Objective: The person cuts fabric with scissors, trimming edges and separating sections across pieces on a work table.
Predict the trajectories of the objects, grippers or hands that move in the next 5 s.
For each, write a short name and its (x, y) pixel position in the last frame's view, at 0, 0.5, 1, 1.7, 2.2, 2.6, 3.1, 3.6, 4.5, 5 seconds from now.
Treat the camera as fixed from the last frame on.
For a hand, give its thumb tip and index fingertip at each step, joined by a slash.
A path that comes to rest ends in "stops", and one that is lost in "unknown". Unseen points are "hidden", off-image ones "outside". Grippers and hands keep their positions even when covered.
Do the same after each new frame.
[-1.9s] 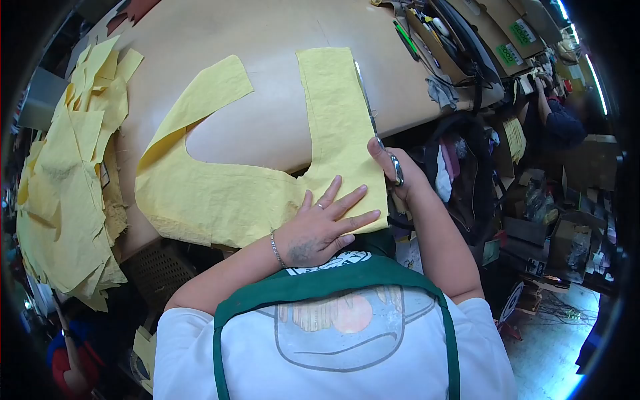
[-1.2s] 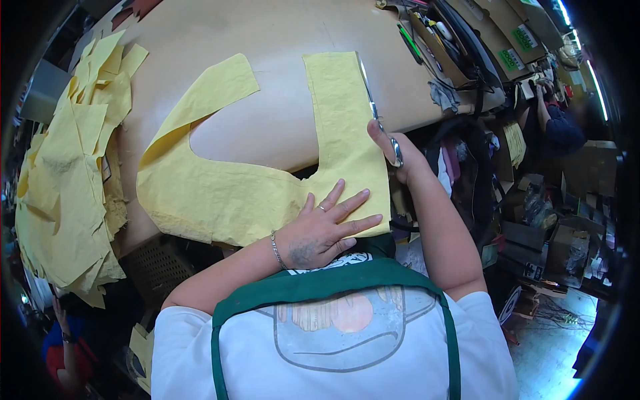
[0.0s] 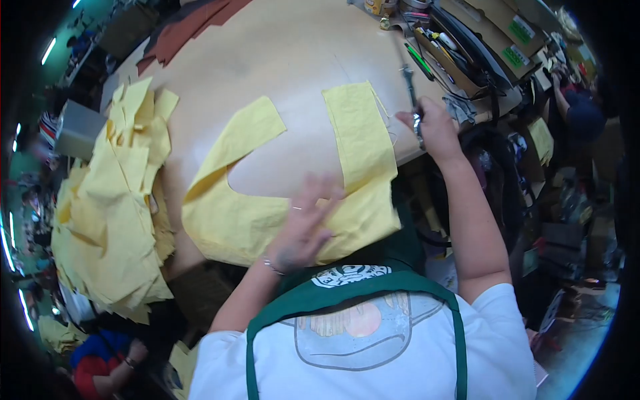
large metal scissors: (408, 78) (349, 93) (373, 69) (383, 89) (439, 153) (396, 130) (439, 223) (420, 202) (422, 216) (410, 201)
U-shaped yellow fabric piece: (265, 222) (270, 203) (262, 125) (235, 137) (231, 150) (238, 141) (242, 139) (237, 146) stops
left hand: (334, 228)/(337, 189) (188, 173)/(180, 167) (178, 82)/(159, 78) (179, 163)/(181, 161) (370, 194)/(365, 148) (344, 204)/(340, 155) (382, 155)/(369, 120) (367, 170)/(367, 153) (350, 171)/(370, 151) (353, 172)/(372, 153)
right hand: (395, 115)/(417, 117) (364, 112)/(374, 93) (376, 92)/(393, 85) (380, 119)/(402, 113) (425, 185)/(438, 183) (408, 157)/(419, 130) (429, 256)/(440, 251) (419, 231)/(419, 241) (429, 249)/(425, 254) (414, 233)/(414, 239)

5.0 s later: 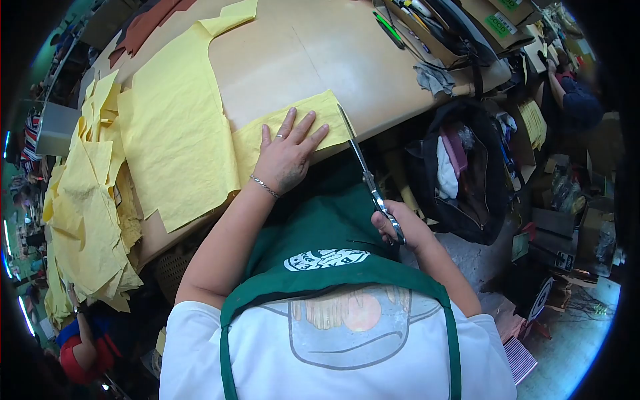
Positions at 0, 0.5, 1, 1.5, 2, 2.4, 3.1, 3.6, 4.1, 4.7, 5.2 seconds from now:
large metal scissors: (369, 180) (371, 191) (363, 169) (367, 177) (362, 165) (385, 148) (343, 143) (348, 185) (311, 184) (322, 200) (308, 212)
U-shaped yellow fabric piece: (182, 135) (181, 135) (179, 137) (178, 137) (178, 138) (173, 141) (222, 93) (200, 54) (170, 76) (154, 77) (166, 78)
right hand: (370, 217)/(377, 222) (367, 223)/(380, 234) (365, 200)/(372, 214) (363, 208)/(377, 222) (357, 192)/(372, 211) (364, 196)/(392, 191) (350, 177)/(362, 140) (343, 231)/(362, 224) (314, 225)/(334, 219) (328, 243)/(352, 233) (318, 250)/(336, 248)

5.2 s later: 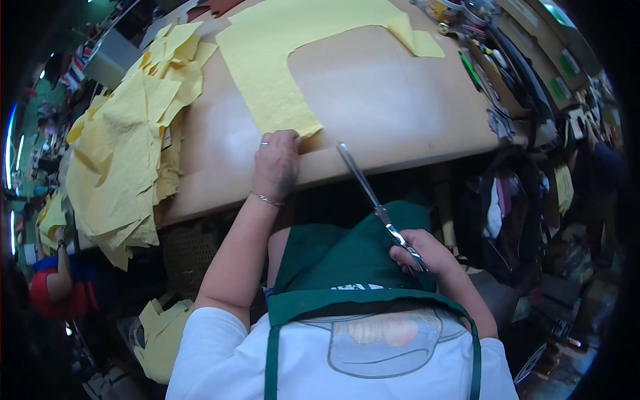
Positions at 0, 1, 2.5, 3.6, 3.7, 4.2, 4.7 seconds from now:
large metal scissors: (382, 214) (375, 212) (366, 201) (367, 201) (366, 199) (368, 195) (367, 191)
U-shaped yellow fabric piece: (280, 35) (271, 59) (274, 70) (280, 72) (279, 71) (283, 77) (284, 84)
left hand: (301, 142)/(296, 139) (315, 166)/(323, 152) (324, 182)/(335, 167) (333, 190)/(341, 176) (334, 192)/(341, 177) (342, 208)/(351, 193) (343, 219)/(355, 204)
right hand: (386, 253)/(398, 256) (380, 251)/(393, 253) (378, 232)/(385, 244) (371, 233)/(385, 246) (370, 231)/(385, 243) (372, 223)/(385, 237) (372, 219)/(384, 234)

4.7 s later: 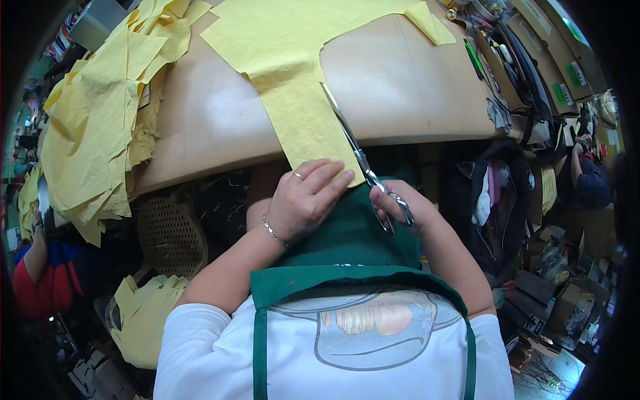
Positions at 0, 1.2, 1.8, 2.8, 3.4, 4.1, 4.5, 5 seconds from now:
large metal scissors: (363, 162) (364, 155) (373, 166) (372, 150) (371, 147) (413, 178) (421, 185) (425, 185)
U-shaped yellow fabric piece: (285, 38) (289, 57) (297, 65) (305, 66) (308, 70) (374, 74) (406, 70) (353, 80)
left hand: (335, 190)/(351, 174) (353, 222)/(366, 211) (359, 228)/(376, 214) (368, 244)/(389, 228) (372, 247)/(397, 231) (391, 233)/(422, 206) (382, 164)/(399, 133) (284, 60)/(276, 39)
right hand: (369, 192)/(378, 210) (377, 176)/(380, 198) (380, 194)/(384, 209) (386, 168)/(373, 194) (381, 171)/(379, 191) (409, 211)/(410, 221) (410, 214)/(412, 225) (413, 212)/(416, 225)

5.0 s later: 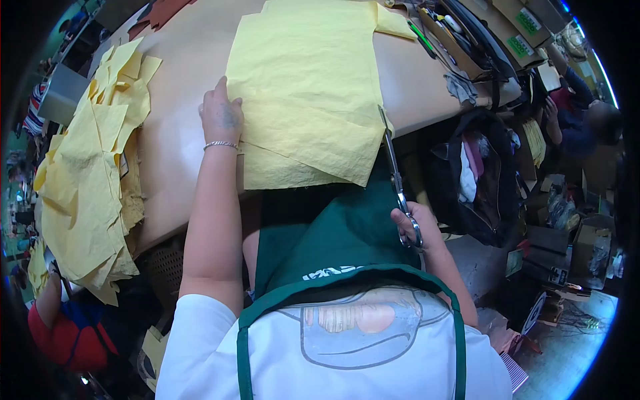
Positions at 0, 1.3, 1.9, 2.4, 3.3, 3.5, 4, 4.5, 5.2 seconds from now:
large metal scissors: (397, 182) (315, 182) (318, 178) (330, 179) (337, 170) (338, 171) (334, 162) (338, 165) (331, 154)
U-shaped yellow fabric piece: (305, 100) (203, 136) (210, 136) (220, 133) (231, 132) (231, 132) (232, 132) (233, 136) (234, 145)
left hand: (236, 100)/(223, 81) (286, 169)/(275, 167) (294, 170)/(286, 170) (302, 166)/(296, 164) (320, 177)/(312, 173) (319, 177)/(311, 171) (322, 186)/(315, 183) (323, 195)/(316, 191) (321, 215)/(315, 211)
right hand: (390, 213)/(399, 222) (329, 209)/(347, 222) (331, 204)/(347, 219) (337, 212)/(358, 224) (348, 202)/(356, 214) (345, 203)/(359, 216) (343, 188)/(355, 206) (343, 197)/(358, 211) (339, 177)/(351, 198)

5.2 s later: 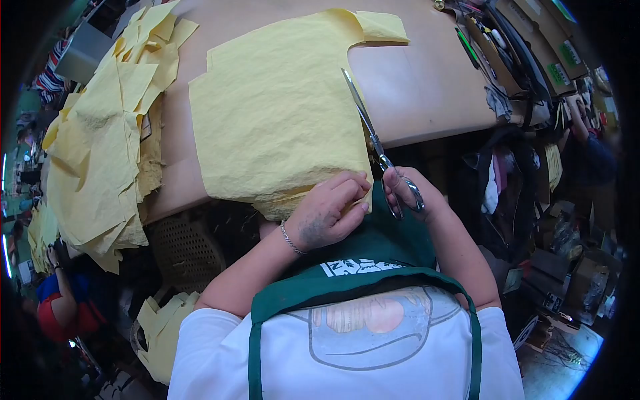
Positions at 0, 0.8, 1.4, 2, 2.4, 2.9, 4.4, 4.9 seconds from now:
large metal scissors: (377, 146) (381, 154) (371, 131) (371, 142) (371, 145) (376, 153) (386, 170) (390, 170)
U-shaped yellow fabric piece: (280, 120) (280, 123) (278, 121) (274, 124) (274, 126) (277, 130) (314, 115) (293, 122)
left hand: (362, 206)/(357, 201) (361, 213)/(355, 211) (325, 137)/(314, 99) (332, 183)/(343, 140) (327, 172)/(345, 147) (329, 178)/(348, 152) (318, 85)/(314, 47) (326, 167)/(346, 138)
right hand: (386, 170)/(389, 193) (382, 186)/(396, 204) (384, 154)/(393, 179) (382, 170)/(390, 190) (380, 174)/(388, 193) (378, 185)/(390, 202) (391, 203)/(403, 216) (405, 197)/(407, 212)

